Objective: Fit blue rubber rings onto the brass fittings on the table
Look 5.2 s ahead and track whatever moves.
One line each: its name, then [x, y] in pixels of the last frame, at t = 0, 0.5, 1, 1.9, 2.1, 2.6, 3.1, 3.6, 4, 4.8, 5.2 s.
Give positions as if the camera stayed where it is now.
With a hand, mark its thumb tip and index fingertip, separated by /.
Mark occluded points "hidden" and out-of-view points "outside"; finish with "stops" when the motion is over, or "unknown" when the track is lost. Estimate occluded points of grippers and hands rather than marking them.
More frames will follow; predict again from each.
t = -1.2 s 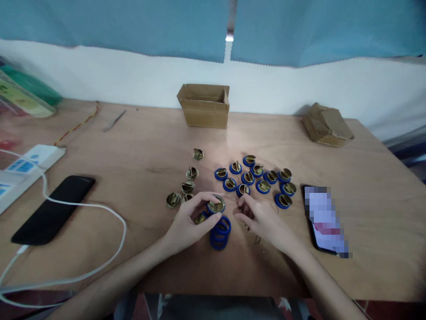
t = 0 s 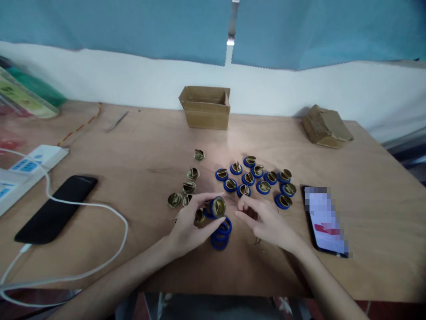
brass fitting with blue ring: [218, 207] [217, 208] [221, 213] [222, 215] [222, 215] [222, 216] [222, 215] [222, 213] [222, 214] stops
thin wire clip: [234, 204] [232, 208] [228, 212] [227, 215] [227, 215] [227, 216] hidden hidden hidden hidden hidden
left hand: [221, 218]/[216, 196] [216, 215]/[221, 195] [220, 221]/[226, 202] [222, 224]/[228, 205] [222, 225]/[229, 206] [222, 224]/[229, 206] [223, 223]/[230, 207] [222, 223]/[227, 204] [223, 225]/[227, 206] stops
right hand: [238, 212]/[242, 217] [236, 207]/[235, 213] [230, 217]/[232, 219] [227, 221]/[233, 224] [227, 220]/[232, 225] [228, 219]/[232, 225] [228, 220]/[231, 225] [228, 221]/[231, 225] [229, 224]/[233, 227] stops

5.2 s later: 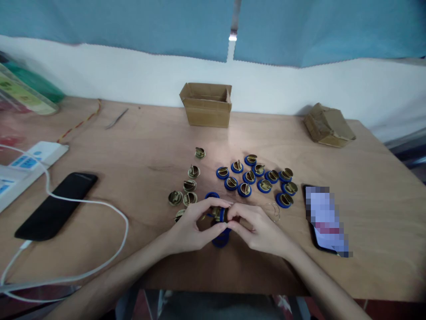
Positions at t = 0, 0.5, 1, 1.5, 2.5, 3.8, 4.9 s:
left hand: [223, 226]/[230, 207] [223, 226]/[229, 207] [223, 223]/[226, 204] [223, 226]/[226, 209] [218, 216]/[224, 213] [220, 219]/[223, 221] [226, 227]/[219, 210]
right hand: [228, 223]/[232, 228] [229, 222]/[232, 227] [228, 221]/[231, 226] [228, 224]/[233, 228] [225, 225]/[225, 230] [231, 221]/[229, 230] [232, 225]/[227, 218]

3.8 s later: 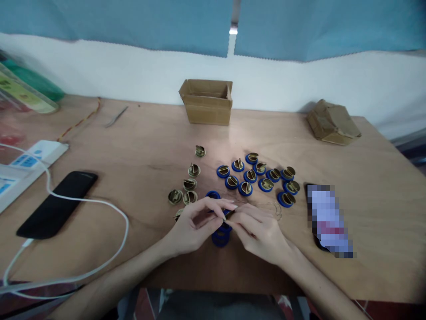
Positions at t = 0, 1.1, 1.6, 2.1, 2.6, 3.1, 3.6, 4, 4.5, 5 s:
brass fitting with blue ring: [226, 214] [220, 211] [215, 207] [207, 193] [206, 186] stops
brass fitting: hidden hidden [198, 215] [198, 215] [198, 215] [198, 215] [198, 215] [198, 215] [200, 215] [211, 220]
blue rubber ring: hidden hidden [225, 223] [225, 223] [225, 223] [223, 225] [226, 225] [233, 215] [233, 210] [234, 221]
left hand: [221, 219]/[223, 220] [226, 227]/[219, 209] [223, 217]/[216, 204] [214, 199]/[210, 190] [206, 192]/[210, 179] [205, 190]/[211, 179] [200, 187]/[206, 174] [197, 207]/[188, 207] [199, 217]/[196, 215] [211, 225]/[212, 218]
right hand: [231, 220]/[230, 230] [233, 225]/[228, 218] [239, 208]/[233, 210] [235, 203]/[231, 203] [229, 206]/[226, 209] [223, 214]/[220, 217] [215, 228]/[217, 213] [227, 214]/[226, 202] [227, 212]/[228, 196] [226, 227]/[225, 210]

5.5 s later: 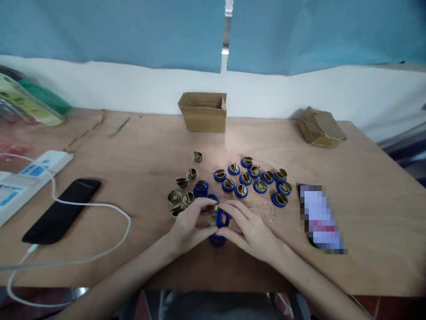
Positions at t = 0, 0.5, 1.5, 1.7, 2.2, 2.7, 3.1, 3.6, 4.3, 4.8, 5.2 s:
brass fitting: [215, 218] [222, 212] [220, 206] [222, 207] [220, 208] [223, 208] [222, 210] [222, 214] [220, 215] [217, 211] [219, 207]
blue rubber ring: [223, 218] [223, 212] [219, 205] [221, 206] [220, 207] [222, 207] [221, 208] [220, 212] [220, 209] [219, 207] [219, 204]
left hand: [217, 220]/[215, 205] [220, 219]/[222, 197] [213, 204]/[210, 195] [215, 206]/[212, 198] [215, 206]/[205, 203] [218, 217]/[208, 210] [220, 218]/[212, 204] [217, 208]/[221, 198] [216, 205]/[219, 202] [217, 202]/[220, 204] [216, 202]/[216, 200]
right hand: [219, 231]/[216, 206] [219, 221]/[217, 201] [229, 209]/[222, 198] [229, 210]/[223, 200] [228, 211]/[222, 200] [230, 208]/[224, 199] [229, 205]/[223, 205] [229, 209]/[222, 212] [229, 213]/[221, 203] [228, 213]/[223, 200] [230, 210]/[222, 192]

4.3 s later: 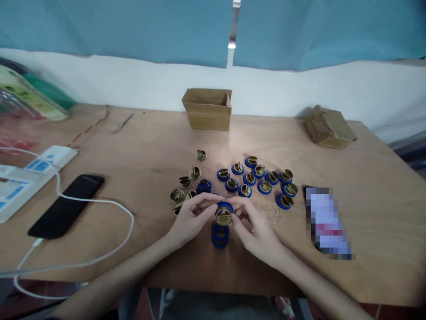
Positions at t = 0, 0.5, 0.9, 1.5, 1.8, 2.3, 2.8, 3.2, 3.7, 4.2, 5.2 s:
brass fitting: [224, 216] [221, 211] [223, 207] [223, 211] [219, 209] [228, 221] stops
blue rubber ring: [224, 211] [223, 208] [224, 205] [224, 208] [220, 210] [228, 224] stops
left hand: [220, 205]/[223, 202] [221, 202]/[224, 204] [220, 202]/[220, 200] [221, 207]/[225, 205] [223, 215]/[224, 203] [230, 232]/[232, 223] [230, 233]/[235, 220] [230, 233]/[234, 220] [230, 235]/[234, 221] [230, 237]/[235, 224] [232, 241]/[231, 219]
right hand: [233, 214]/[225, 204] [232, 214]/[227, 200] [234, 211]/[227, 192] [235, 215]/[225, 201] [232, 218]/[220, 208] [277, 222]/[273, 218] [272, 230]/[271, 225] [279, 232]/[283, 224] [274, 227]/[274, 220] [273, 226]/[275, 219] [275, 220]/[271, 216]

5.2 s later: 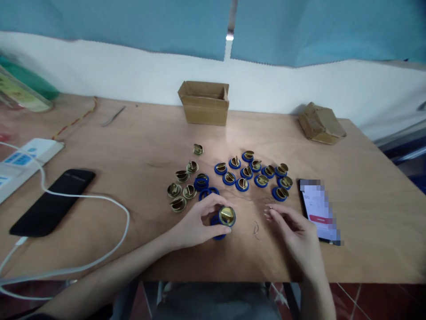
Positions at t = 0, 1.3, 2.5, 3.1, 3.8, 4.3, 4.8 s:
thin wire clip: [268, 211] [229, 208] hidden hidden hidden hidden hidden
left hand: [231, 232]/[230, 211] [224, 221]/[224, 207] [224, 219]/[223, 208] [225, 219]/[225, 209] [222, 220]/[227, 212] stops
right hand: [272, 211]/[268, 208] [234, 204]/[231, 211] [227, 215]/[230, 220] [227, 217]/[230, 223] [227, 215]/[231, 223] [226, 214]/[228, 217] [226, 217]/[230, 219]

